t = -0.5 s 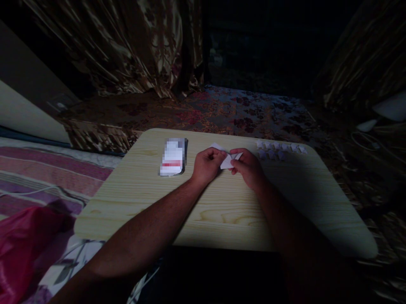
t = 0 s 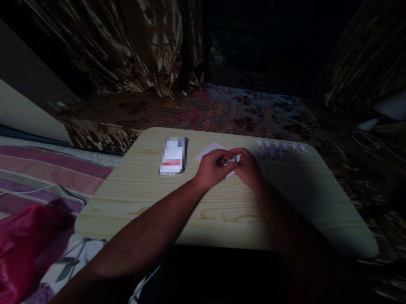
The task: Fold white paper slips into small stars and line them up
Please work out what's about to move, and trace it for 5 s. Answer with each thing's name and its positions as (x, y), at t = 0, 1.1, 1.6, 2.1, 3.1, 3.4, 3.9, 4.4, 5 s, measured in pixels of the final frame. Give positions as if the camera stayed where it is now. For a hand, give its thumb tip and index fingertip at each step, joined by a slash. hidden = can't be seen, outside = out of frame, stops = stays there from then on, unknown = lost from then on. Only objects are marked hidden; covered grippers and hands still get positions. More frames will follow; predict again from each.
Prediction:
left hand: (236, 165)/(233, 156) (224, 157)/(225, 152) (225, 156)/(226, 152) (223, 156)/(224, 155) (231, 160)/(226, 152) (230, 158)/(224, 149) (227, 152)/(221, 143) (222, 151)/(220, 141) (232, 161)/(229, 159)
right hand: (229, 165)/(231, 153) (232, 161)/(228, 158) (234, 159)/(230, 156) (236, 161)/(233, 160) (230, 163)/(230, 164) stops

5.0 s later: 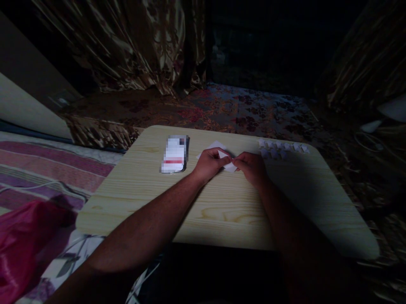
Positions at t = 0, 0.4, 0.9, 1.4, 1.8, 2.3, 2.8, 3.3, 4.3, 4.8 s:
left hand: (234, 161)/(231, 158) (230, 156)/(227, 157) (230, 153)/(226, 158) (230, 155)/(228, 142) (230, 159)/(232, 151) (231, 160)/(231, 153) (231, 159)/(230, 155) (228, 157)/(226, 157) (231, 163)/(232, 155) (230, 161)/(227, 157)
right hand: (233, 161)/(234, 165) (233, 159)/(234, 164) (235, 159)/(236, 165) (237, 156)/(237, 163) (238, 154)/(238, 162) (234, 157)/(238, 160) (235, 158)/(237, 161) (237, 161)/(235, 155) (237, 158)/(235, 154) (236, 161)/(232, 155)

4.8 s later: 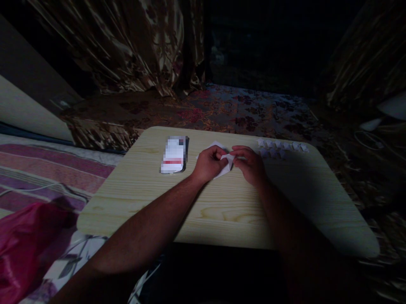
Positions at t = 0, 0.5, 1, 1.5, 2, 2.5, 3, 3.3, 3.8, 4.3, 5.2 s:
folded white paper slip: (227, 163) (227, 162) (227, 161) (229, 161) (227, 163) (226, 165) (229, 165) (229, 165) (228, 161) (228, 164) (227, 174)
right hand: (235, 161)/(231, 155) (235, 161)/(232, 158) (234, 156)/(236, 160) (234, 160)/(233, 155) (235, 159)/(232, 157) (237, 162)/(233, 159) (233, 162)/(236, 156) (233, 163)/(234, 155) (233, 160)/(234, 158) (234, 157)/(234, 162) (233, 159)/(234, 165)

